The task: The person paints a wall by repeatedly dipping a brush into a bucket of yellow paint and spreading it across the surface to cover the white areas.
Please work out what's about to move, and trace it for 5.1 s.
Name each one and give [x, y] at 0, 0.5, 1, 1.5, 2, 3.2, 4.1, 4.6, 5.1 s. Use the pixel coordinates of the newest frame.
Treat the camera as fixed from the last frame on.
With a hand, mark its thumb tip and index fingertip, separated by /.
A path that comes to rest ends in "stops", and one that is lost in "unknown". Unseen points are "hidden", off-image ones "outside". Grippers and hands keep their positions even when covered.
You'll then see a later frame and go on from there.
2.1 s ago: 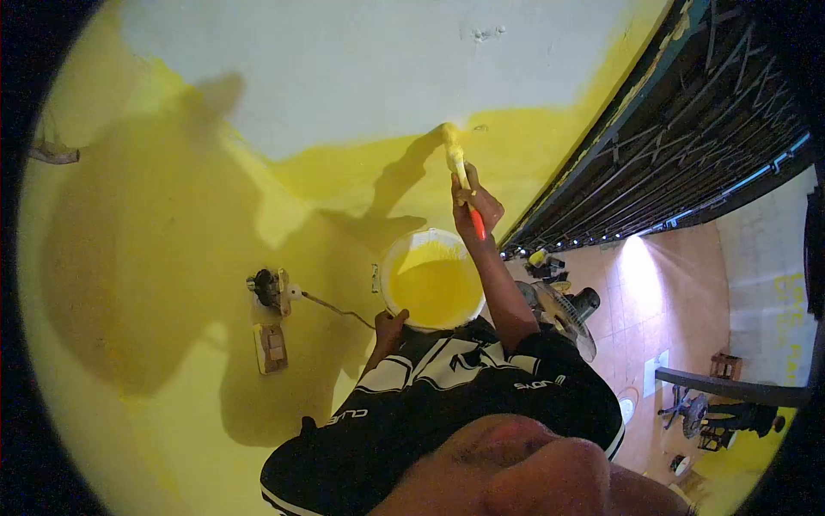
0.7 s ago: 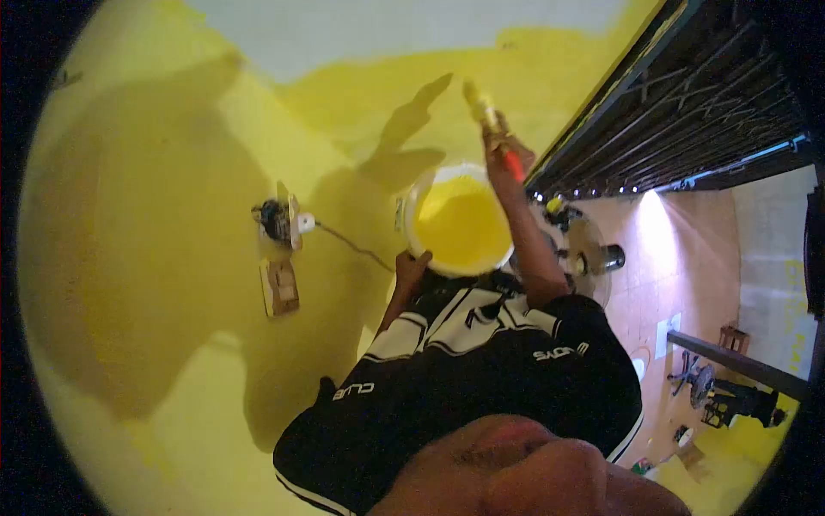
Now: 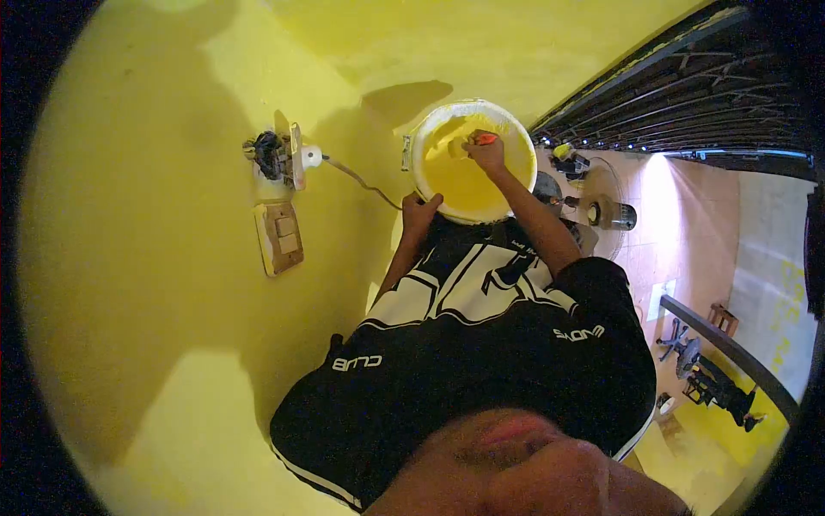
paintbrush with red-tipped handle: [474, 142] [466, 145] [475, 149] [496, 148] [506, 133] [578, 75] [603, 41] [492, 24] [534, 19]
right hand: [462, 143]/[470, 145] [454, 148]/[462, 152] [464, 149]/[471, 153] [490, 143]/[494, 144] [518, 133]/[512, 131] [582, 72]/[588, 85] [593, 38]/[588, 48] [490, 20]/[493, 33] [521, 21]/[526, 38]

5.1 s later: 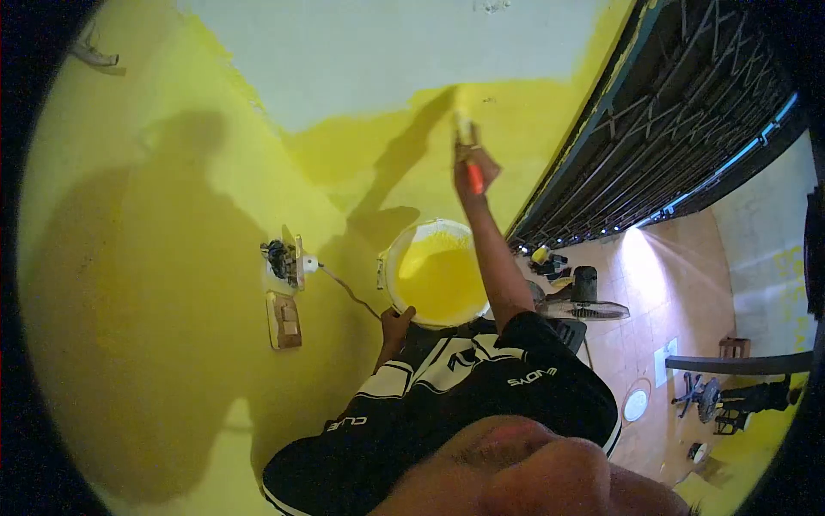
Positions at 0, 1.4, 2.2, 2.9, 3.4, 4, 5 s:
paintbrush with red-tipped handle: [468, 141] [381, 153] [412, 155] [401, 157] [377, 157] [344, 168] [316, 168]
right hand: [458, 145]/[464, 158] [378, 153]/[382, 166] [400, 155]/[403, 166] [396, 156]/[396, 168] [375, 160]/[376, 167] [348, 167]/[355, 175] [315, 171]/[320, 177]

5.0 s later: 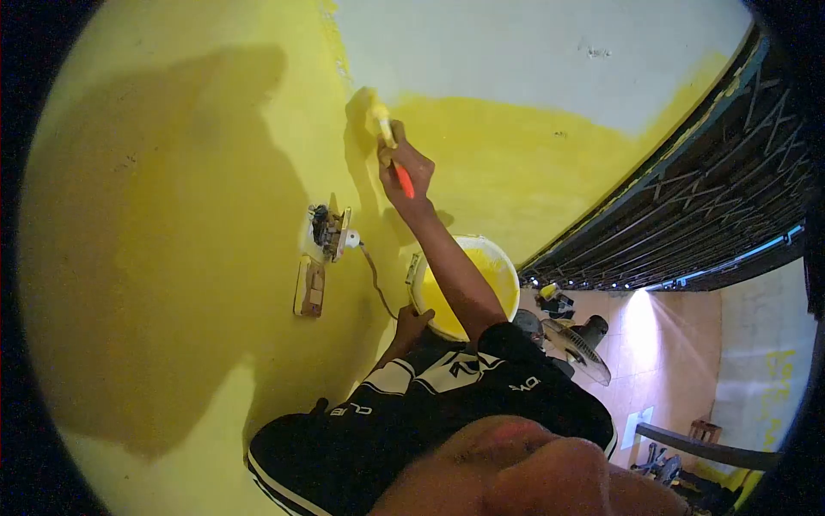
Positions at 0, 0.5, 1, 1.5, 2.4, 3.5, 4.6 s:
paintbrush with red-tipped handle: [391, 146] [383, 142] [534, 215] [466, 276] [452, 275] [466, 277] [491, 272]
right hand: [389, 149]/[393, 156] [384, 151]/[385, 148] [531, 212]/[537, 227] [458, 277]/[465, 280] [445, 278]/[451, 282] [458, 279]/[464, 283] [489, 271]/[489, 272]

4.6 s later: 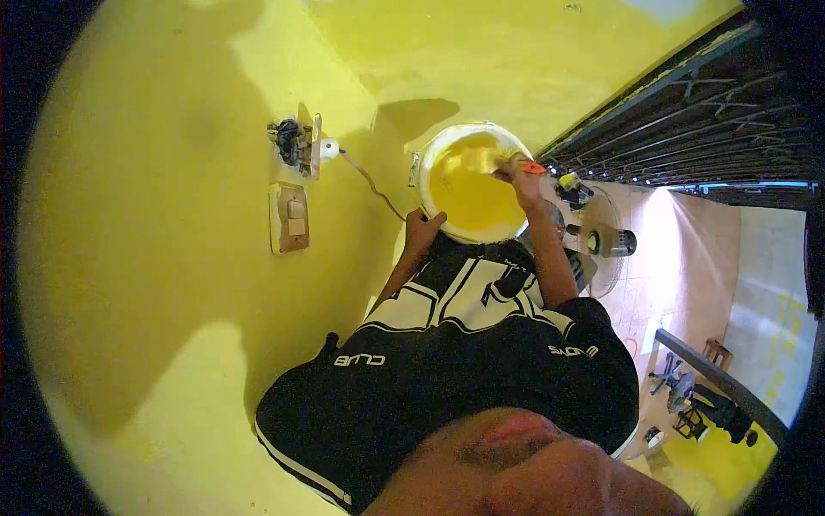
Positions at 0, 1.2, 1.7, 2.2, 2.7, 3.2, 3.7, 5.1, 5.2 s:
paintbrush with red-tipped handle: [505, 164] [522, 166] [603, 82] [411, 34] [376, 17] [448, 11] [428, 12] [335, 18] [343, 9]
right hand: [503, 163]/[503, 164] [515, 165]/[520, 169] [596, 78]/[600, 99] [401, 34]/[410, 42] [373, 19]/[375, 22] [442, 10]/[441, 23] [416, 10]/[418, 15] [330, 21]/[340, 31] [328, 10]/[344, 25]

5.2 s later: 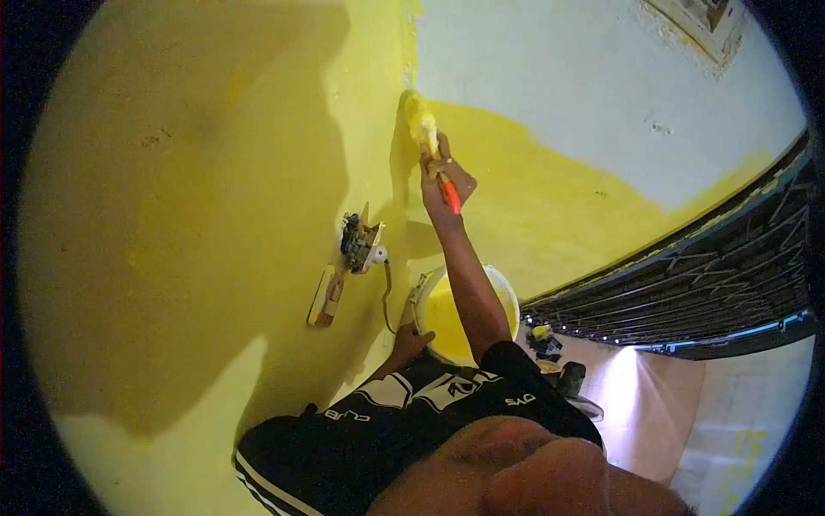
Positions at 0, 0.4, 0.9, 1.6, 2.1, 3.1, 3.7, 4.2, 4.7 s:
paintbrush with red-tipped handle: [434, 154] [420, 166] [440, 88] [454, 100] [465, 172] [422, 166] [413, 164] [559, 209] [524, 230]
left hand: [432, 335]/[430, 327] [434, 335]/[432, 326] [433, 336]/[431, 328] [433, 337]/[430, 329] [432, 335]/[430, 328] [438, 339]/[434, 332] [435, 340]/[432, 332] [432, 338]/[429, 331] [448, 339]/[443, 333]
right hand: [424, 148]/[430, 167] [417, 168]/[420, 176] [423, 84]/[427, 92] [440, 100]/[441, 115] [463, 169]/[456, 184] [425, 169]/[426, 178] [414, 172]/[413, 178] [549, 202]/[536, 214] [518, 228]/[520, 240]

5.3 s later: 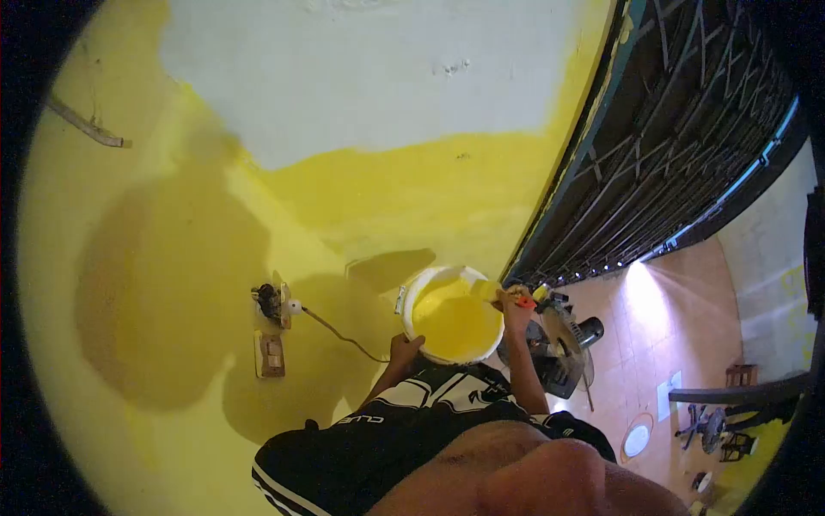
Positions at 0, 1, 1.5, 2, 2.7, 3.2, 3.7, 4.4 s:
white bucket of yellow paint: [454, 316] [432, 315] [427, 319] [432, 312] [434, 308] [431, 313] stops
paintbrush with red-tipped handle: [504, 297] [478, 310] [478, 318] [481, 313] [452, 300] [425, 305] [417, 314] [448, 301]
left hand: [423, 337]/[421, 336] [410, 346]/[403, 355] [396, 352]/[392, 349] [401, 340]/[396, 333] [410, 339]/[409, 336] [404, 342]/[402, 337] stops
right hand: [502, 290]/[509, 295] [482, 299]/[482, 302] [481, 300]/[475, 305] [480, 306]/[482, 306] [452, 293]/[457, 300] [421, 303]/[429, 308] [411, 314]/[417, 318] [442, 297]/[443, 302]

